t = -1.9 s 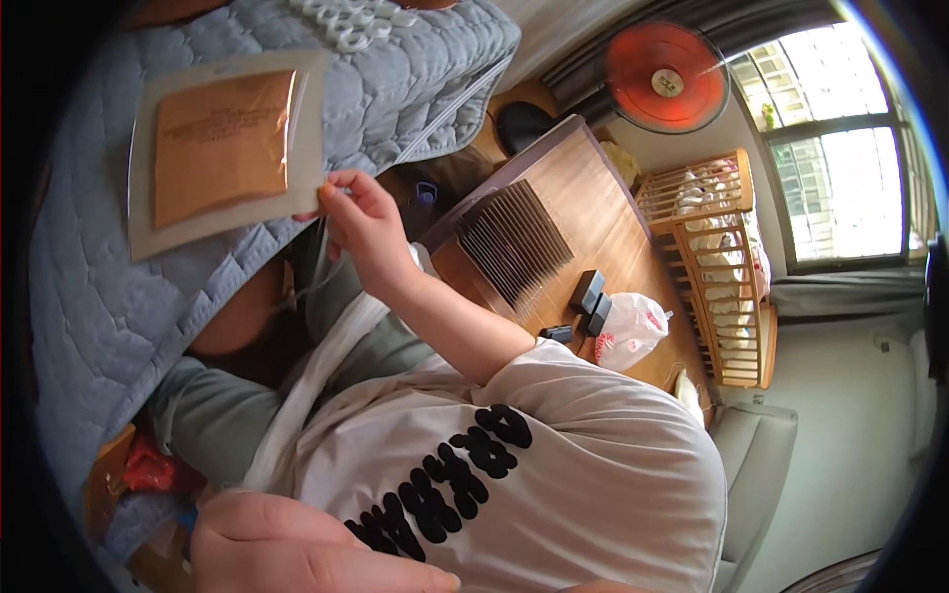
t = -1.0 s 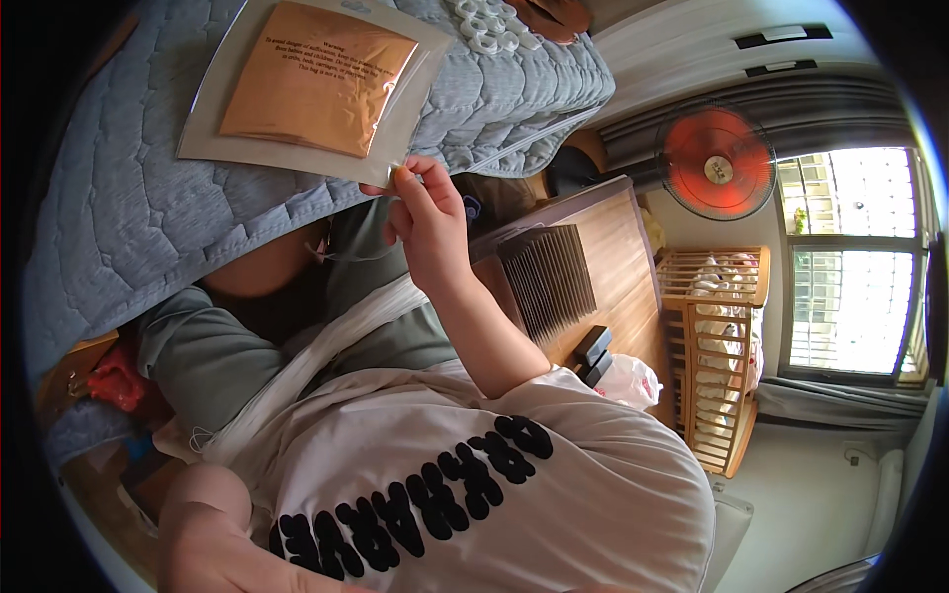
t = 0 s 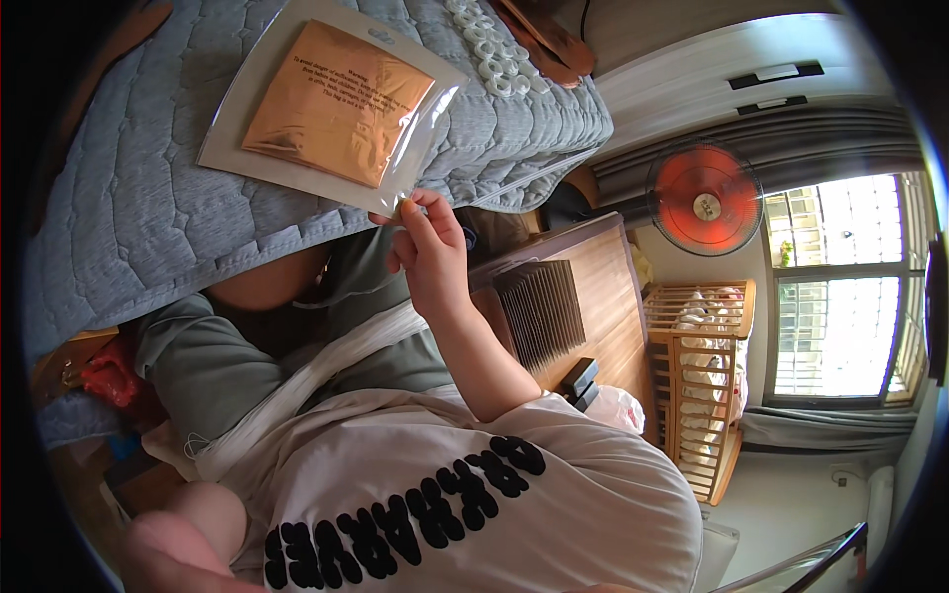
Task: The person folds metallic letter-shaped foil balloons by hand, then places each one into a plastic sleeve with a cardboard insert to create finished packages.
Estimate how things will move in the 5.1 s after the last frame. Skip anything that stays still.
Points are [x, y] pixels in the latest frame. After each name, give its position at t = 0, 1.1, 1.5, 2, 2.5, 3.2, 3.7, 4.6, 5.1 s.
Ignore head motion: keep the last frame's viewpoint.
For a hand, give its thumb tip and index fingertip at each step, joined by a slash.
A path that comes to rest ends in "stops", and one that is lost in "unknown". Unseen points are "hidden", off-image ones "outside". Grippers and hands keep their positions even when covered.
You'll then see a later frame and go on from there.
clear sleeve package with folded copper balloon: [337, 105] [333, 131] [329, 276] [514, 325] [544, 322] [528, 314] [535, 327] [501, 336] [506, 338]
stack of finished balloon packages: [540, 311] [540, 311] [540, 311] [540, 311] [540, 311] [540, 311] [540, 311] [521, 317] [530, 321]
left hand: outside [264, 332]/[279, 320] [291, 325]/[295, 291] [353, 357]/[359, 364] [345, 370]/[352, 366] [351, 376]/[357, 370] [404, 319]/[418, 302] [518, 259]/[513, 266] [549, 252]/[548, 252]
right hand: [407, 202]/[399, 197] [391, 213]/[381, 200] [446, 262]/[450, 226] [515, 328]/[522, 312] [558, 321]/[567, 321] [518, 326]/[539, 305] [570, 362]/[587, 359] [517, 373]/[554, 351] [526, 369]/[556, 346]

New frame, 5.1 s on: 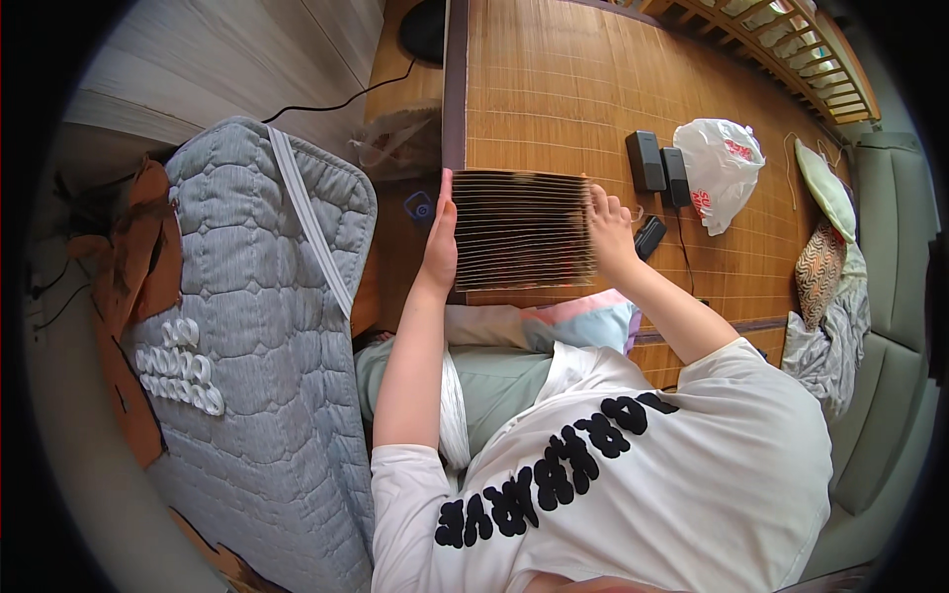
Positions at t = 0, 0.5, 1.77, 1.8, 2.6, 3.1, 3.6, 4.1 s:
left hand: [426, 204]/[434, 175] [483, 287]/[455, 243] [423, 558]/[423, 564] [424, 555]/[424, 560] [474, 551]/[467, 552] outside outside [183, 430]/[162, 441]
right hand: [583, 238]/[577, 185] [562, 221]/[556, 188] [414, 559]/[410, 561] [413, 561]/[410, 564] [435, 559]/[422, 564] [247, 521]/[238, 523] [155, 426]/[147, 417] [159, 410]/[155, 399]

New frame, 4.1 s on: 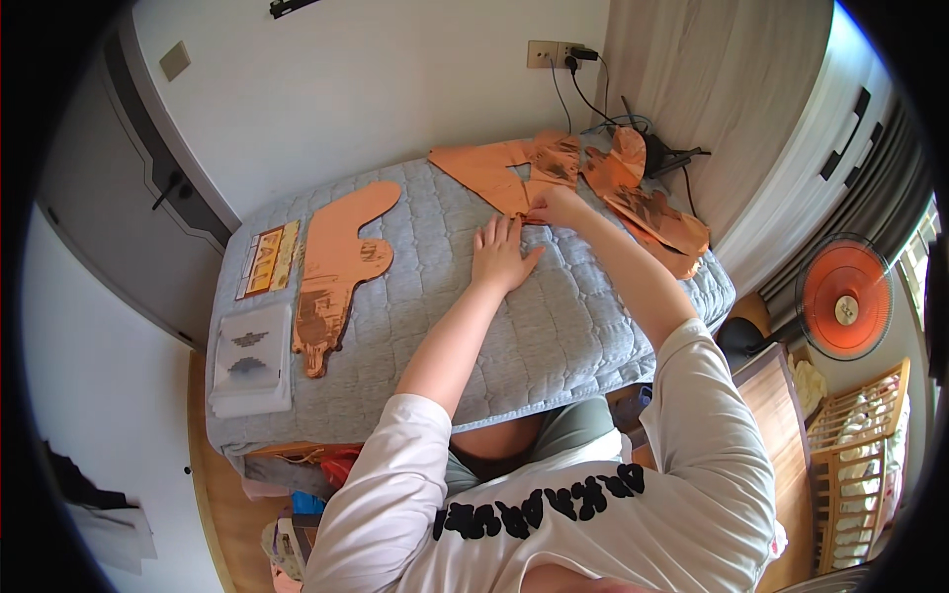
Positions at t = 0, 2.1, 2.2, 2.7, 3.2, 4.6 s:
copper foil letter A balloon: [507, 173] [471, 431] [470, 422] [485, 339] [483, 312] [453, 305]
left hand: [539, 246]/[514, 214] [451, 396]/[460, 383] [432, 385]/[442, 377] [425, 290]/[397, 266] [480, 307]/[456, 256] [401, 376]/[379, 348]
right hand: [531, 215]/[534, 210] [551, 444]/[517, 412] [546, 396]/[538, 399] [528, 281]/[534, 276] [519, 270]/[529, 255] [543, 318]/[533, 286]

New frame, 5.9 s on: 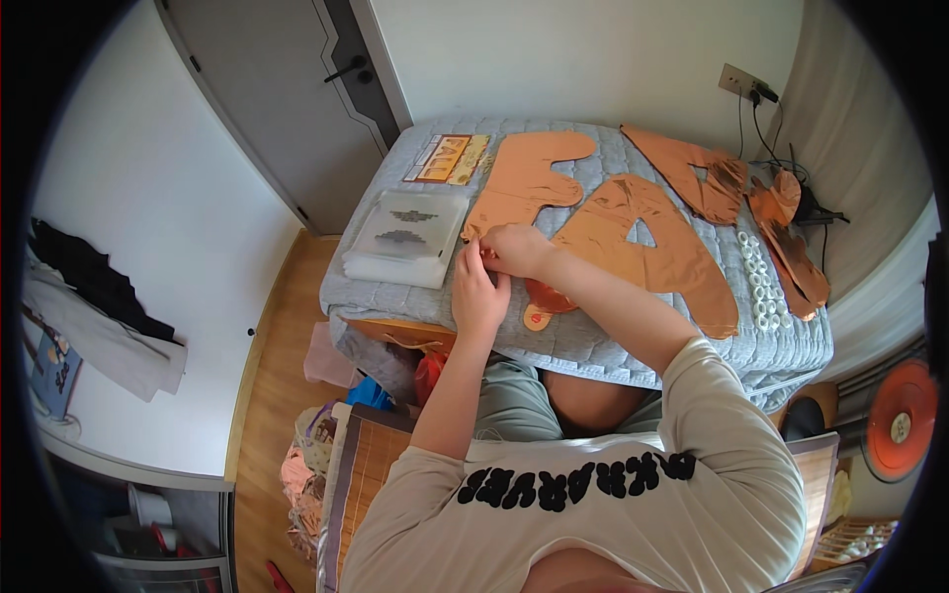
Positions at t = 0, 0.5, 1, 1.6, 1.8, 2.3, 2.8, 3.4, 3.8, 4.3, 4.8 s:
copper foil letter A balloon: [635, 249] [635, 249] [635, 249] [635, 249] [635, 249] [607, 233] [605, 228] [585, 241] stops
copper foil letter F balloon: [522, 175] [521, 177] [548, 171] [711, 213] [684, 245] [655, 266] stops
left hand: [500, 267]/[475, 236] [500, 266]/[473, 236] [523, 258]/[510, 244] [497, 268]/[485, 250] [516, 270]/[511, 249] [584, 206]/[590, 192] [591, 186]/[597, 182] [550, 213]/[564, 196] [440, 370]/[448, 362] [446, 369]/[445, 367] [519, 356]/[520, 343]
right hand: [484, 259]/[490, 255] [483, 246]/[492, 242] [587, 159]/[581, 161] [702, 236]/[690, 223] [685, 293]/[679, 286] [701, 291]/[678, 299] [697, 291]/[681, 304] [686, 298]/[680, 307] [701, 288]/[695, 296] [698, 289]/[693, 297] [715, 292]/[709, 302]

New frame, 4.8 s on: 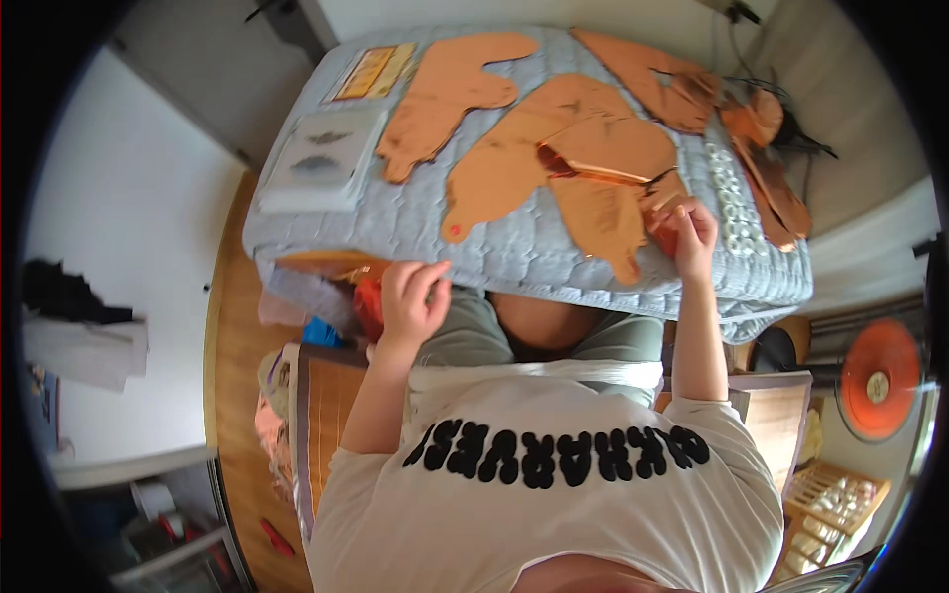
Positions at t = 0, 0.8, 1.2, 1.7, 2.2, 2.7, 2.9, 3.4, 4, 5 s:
copper foil letter A balloon: [526, 148] [526, 148] [526, 148] [526, 148] [537, 146] stops
copper foil letter F balloon: [608, 175] [608, 185] [615, 163] [598, 152] [581, 157] [585, 155] [589, 159] [592, 162] [592, 139] [592, 139]
left hand: [445, 280]/[444, 265] [576, 242]/[570, 202] [568, 250]/[570, 216] [568, 240]/[571, 210] [503, 192]/[494, 158] [500, 186]/[499, 154] [499, 200]/[503, 164] [503, 205]/[491, 166] [486, 204]/[479, 169] [439, 177]/[446, 155]
right hand: [676, 206]/[668, 217] [660, 175]/[649, 154] [657, 114]/[657, 121] [582, 186]/[592, 166] [572, 180]/[584, 148] [586, 175]/[591, 143] [591, 203]/[595, 173] [591, 216]/[605, 179] [588, 206]/[596, 175] [577, 226]/[590, 193]

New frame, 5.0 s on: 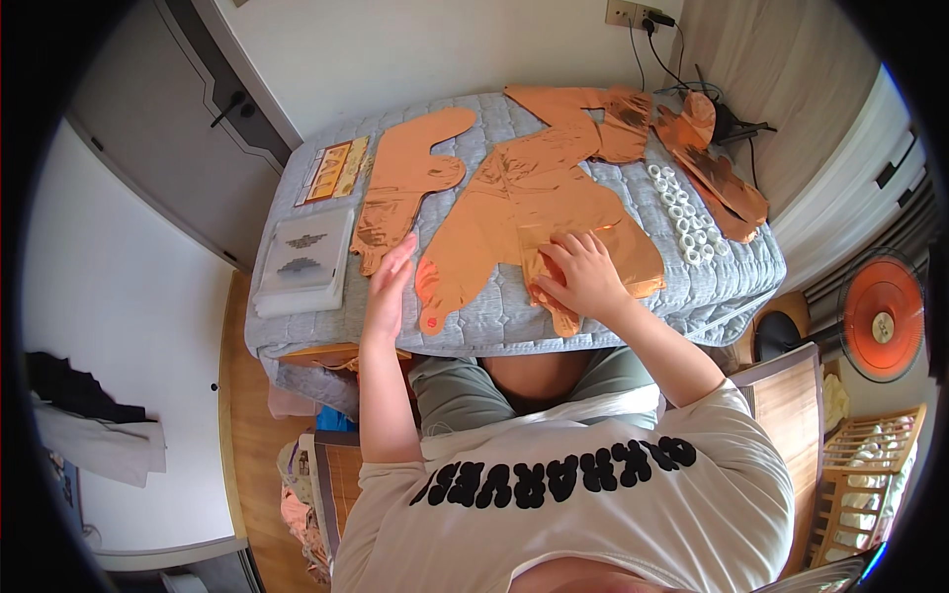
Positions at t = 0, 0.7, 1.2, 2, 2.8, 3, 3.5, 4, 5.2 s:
copper foil letter L balloon: [709, 166] [709, 166] [709, 166] [709, 166] [703, 166] [697, 156] [696, 144] [694, 150] [704, 165]
left hand: [409, 262]/[412, 240] [377, 259]/[388, 243] [378, 260]/[389, 245] [434, 246]/[438, 236] [668, 232]/[673, 228] [656, 235]/[663, 230] [616, 234]/[627, 229] [666, 241]/[675, 238] [714, 216]/[707, 211]
right hand: [542, 280]/[547, 247] [548, 300]/[549, 279] [548, 316]/[544, 287] [645, 269]/[650, 248] [754, 200]/[758, 188] [751, 164]/[744, 150] [723, 119]/[720, 112] [725, 207]/[721, 191] [724, 222]/[722, 219]

